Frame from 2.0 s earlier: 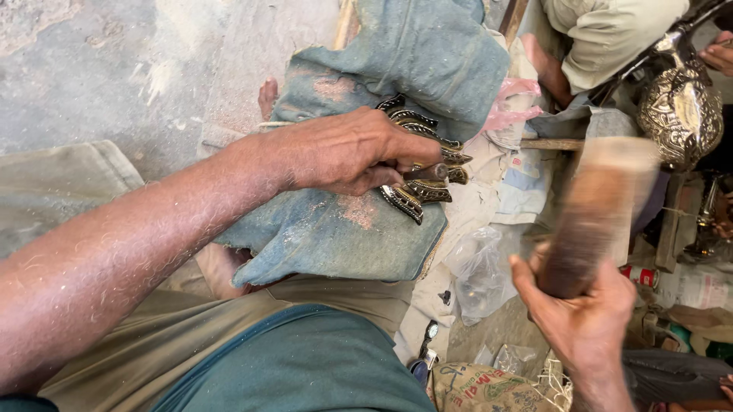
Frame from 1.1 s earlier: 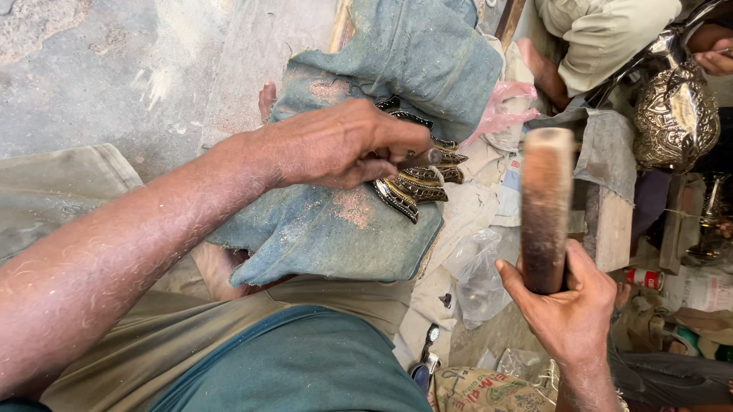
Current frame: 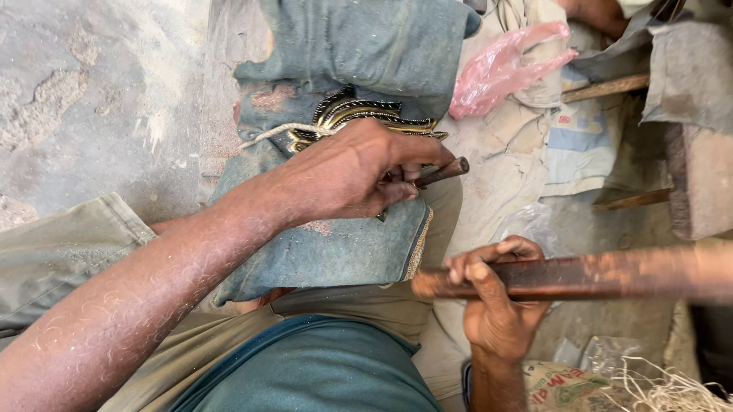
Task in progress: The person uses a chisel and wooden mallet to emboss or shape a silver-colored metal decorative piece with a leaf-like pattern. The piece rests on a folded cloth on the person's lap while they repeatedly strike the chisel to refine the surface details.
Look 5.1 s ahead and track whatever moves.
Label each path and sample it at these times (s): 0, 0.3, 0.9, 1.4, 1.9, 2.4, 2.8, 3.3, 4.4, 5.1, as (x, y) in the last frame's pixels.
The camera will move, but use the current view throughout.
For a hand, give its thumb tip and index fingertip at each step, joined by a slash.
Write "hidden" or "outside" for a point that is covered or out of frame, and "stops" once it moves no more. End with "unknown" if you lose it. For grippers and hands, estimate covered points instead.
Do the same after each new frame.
wooden mallet stick: (578, 278) (537, 270) (513, 260) (477, 239) (528, 253) (481, 230) (484, 225) (544, 236) (509, 213) (556, 199)
small metal chisel: (440, 174) (441, 192) (435, 202) (433, 192) (435, 188) (434, 189) (429, 189) (425, 187) (420, 184) (420, 177)
left hand: (405, 192)/(452, 162) (411, 203)/(460, 180) (417, 188)/(441, 195) (411, 181)/(446, 187) (414, 180)/(451, 182) (402, 185)/(454, 178) (395, 192)/(449, 181) (394, 194)/(447, 176) (387, 199)/(438, 172) (390, 197)/(435, 163)
right hand: (475, 268)/(503, 249) (450, 290)/(481, 271) (451, 272)/(468, 268) (447, 269)/(463, 264) (456, 263)/(473, 257) (461, 261)/(477, 251) (470, 256)/(484, 247) (475, 251)/(492, 244) (493, 240)/(511, 227) (506, 238)/(520, 222)

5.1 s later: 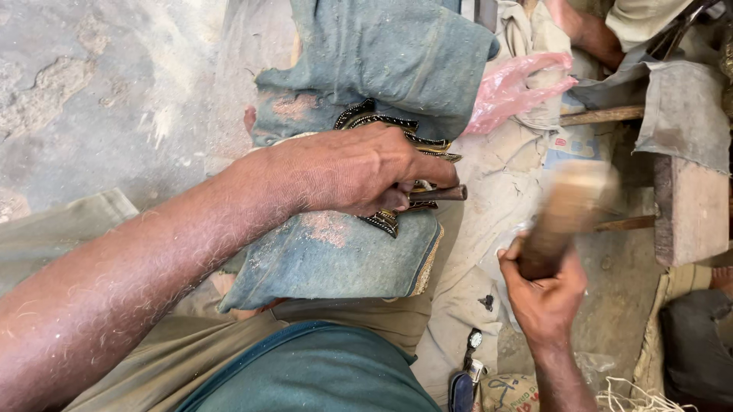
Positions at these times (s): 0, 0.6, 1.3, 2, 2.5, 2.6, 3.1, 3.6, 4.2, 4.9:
wooden mallet stick: (561, 223) (535, 219) (620, 215) (539, 218) (572, 193) (597, 191) (556, 189) (633, 168) (628, 167) (527, 191)
small metal chisel: (438, 195) (435, 192) (431, 192) (435, 187) (420, 183) (422, 185) (413, 182) (412, 174) stops
left hand: (406, 211)/(454, 182) (402, 209)/(447, 181) (402, 204)/(453, 175) (398, 203)/(436, 175) (394, 201)/(426, 173) (392, 202)/(429, 174) (388, 203)/(416, 169) (384, 203)/(414, 167) (383, 197)/(413, 163) (380, 196)/(408, 165)
right hand: (509, 256)/(525, 243) (517, 250)/(531, 232) (527, 241)/(548, 225) (539, 245)/(557, 226) (540, 241)/(556, 217) (540, 238)/(561, 213) (548, 232)/(557, 217) (537, 232)/(552, 202) (544, 224)/(561, 196) (543, 222)/(561, 198)

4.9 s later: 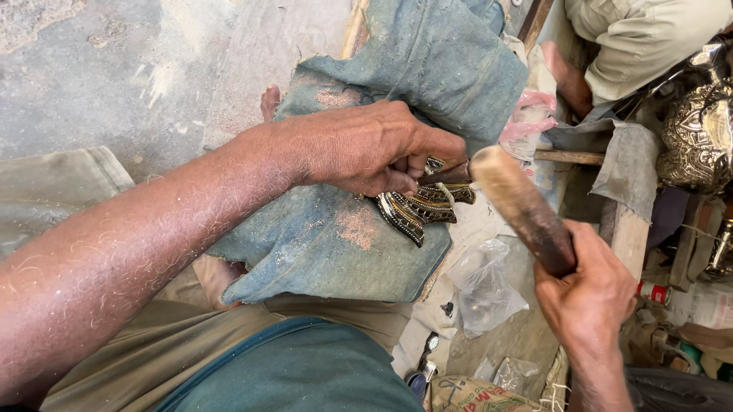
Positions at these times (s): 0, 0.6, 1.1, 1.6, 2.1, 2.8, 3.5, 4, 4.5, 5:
wooden mallet stick: (525, 213) (555, 205) (523, 204) (547, 330) (499, 302) (480, 271) (463, 269) (430, 258) (445, 253) (487, 272)
small metal chisel: (444, 176) (444, 173) (433, 165) (417, 144) (456, 205) (451, 213) (449, 211) (447, 212) (445, 203) (442, 205)
left hand: (410, 194)/(447, 169) (407, 190)/(446, 166) (404, 182)/(440, 158) (400, 179)/(420, 158) (433, 208)/(466, 196) (428, 209)/(467, 206) (425, 210)/(461, 201) (429, 204)/(461, 201) (425, 208)/(460, 197) (422, 204)/(454, 197)
right hand: (533, 243)/(554, 224) (540, 240)/(565, 218) (553, 237)/(568, 224) (418, 266)/(452, 264) (411, 294)/(430, 291) (433, 292)/(451, 280) (428, 288)/(444, 281) (421, 288)/(438, 275) (424, 284)/(440, 270) (436, 281)/(457, 271)

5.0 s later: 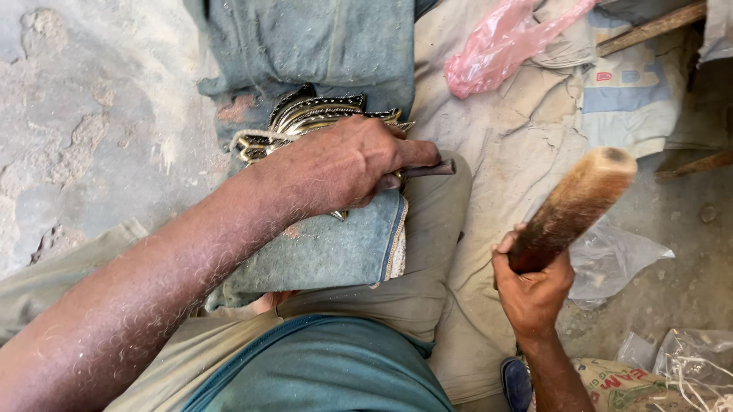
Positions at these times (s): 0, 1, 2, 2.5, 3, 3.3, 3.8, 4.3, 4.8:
wooden mallet stick: (567, 214) (539, 212) (519, 204) (565, 206) (502, 202) (556, 206) (492, 209) (481, 204) (483, 226)
small metal chisel: (426, 169) (416, 171) (412, 169) (413, 173) (408, 174) (406, 175) (408, 177) (405, 184) (427, 152)
left hand: (400, 178)/(439, 154) (393, 181)/(428, 156) (387, 177)/(425, 157) (380, 175)/(424, 161) (372, 174)/(418, 162) (372, 173)/(424, 160) (372, 170)/(422, 164) (370, 167)/(412, 168) (393, 171)/(436, 136)
right hand: (502, 245)/(524, 225) (496, 242)/(514, 228) (497, 239)/(511, 231) (504, 235)/(521, 223) (500, 240)/(512, 229) (499, 230)/(515, 221) (499, 238)/(513, 228) (495, 239)/(503, 229) (439, 267)/(452, 251)

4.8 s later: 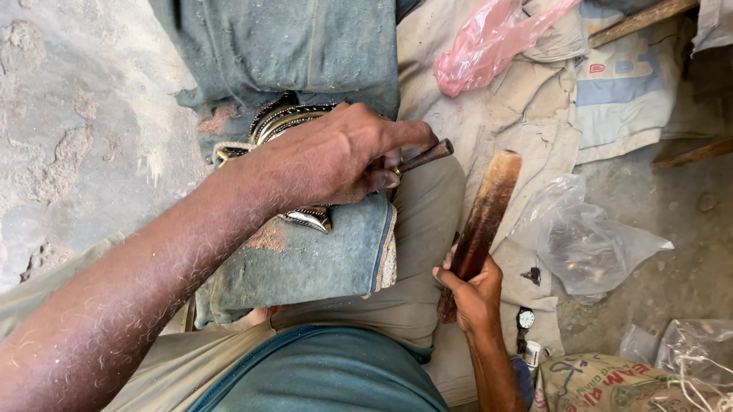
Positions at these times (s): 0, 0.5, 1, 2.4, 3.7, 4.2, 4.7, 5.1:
wooden mallet stick: (481, 229) (512, 225) (576, 252) (404, 303) (404, 303) (404, 303) (404, 290) (467, 231)
small metal chisel: (424, 158) (425, 172) (432, 191) (217, 128) (302, 176) (245, 209) (281, 145) (398, 138)
leaf-patterned metal piece: (286, 126) (286, 126) (286, 126) (312, 149) (278, 119) stops
white cord: (235, 147) hidden hidden (271, 110) hidden (347, 150) hidden hidden
left hand: (389, 178)/(432, 141) (396, 198)/(441, 161) (399, 204)/(456, 179) (257, 163)/(238, 118) (271, 190)/(296, 163) (268, 211)/(279, 188) (299, 178)/(286, 162) (379, 160)/(408, 125)
right hand: (437, 271)/(451, 254) (452, 268)/(469, 250) (480, 267)/(511, 256) (382, 191)/(379, 169) (395, 258)/(392, 231) (368, 186)/(366, 171) (389, 269)/(391, 225) (446, 275)/(460, 214)

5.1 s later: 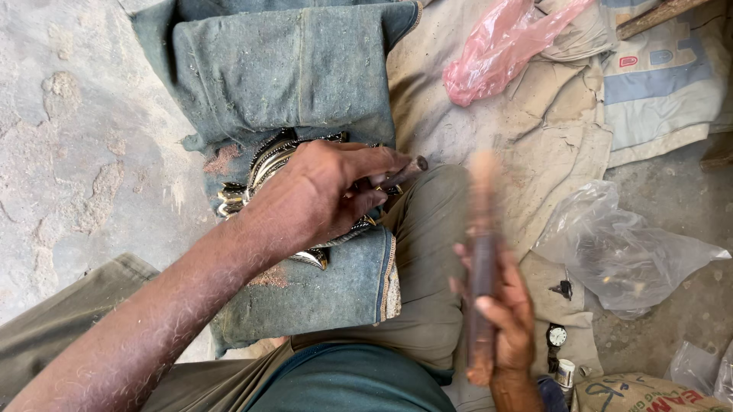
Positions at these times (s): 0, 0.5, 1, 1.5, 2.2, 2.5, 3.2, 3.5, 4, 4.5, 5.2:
wooden mallet stick: (482, 269) (513, 226) (562, 241) (562, 236) (481, 217) (503, 210) (543, 210) (479, 209) (521, 203) (510, 206) (495, 204)
small metal chisel: (402, 174) (415, 183) (420, 193) (423, 191) (418, 184) (414, 191) (405, 190) (409, 186) (399, 185) (400, 191) (395, 187)
left hand: (385, 197)/(411, 160) (392, 203)/(420, 174) (397, 184)/(433, 178) (393, 180)/(437, 176) (385, 182)/(428, 167) (376, 185)/(424, 171) (381, 197)/(421, 173) (374, 188)/(421, 164) (375, 198)/(411, 167) (371, 204)/(418, 176) (361, 186)/(409, 163)
right hand: (469, 304)/(483, 235) (476, 278)/(495, 263) (486, 275)/(504, 261) (481, 268)/(499, 249) (480, 258)/(491, 239) (480, 257)/(490, 237) (477, 249)/(491, 236) (481, 250)/(489, 231) (481, 248)/(492, 231) stops

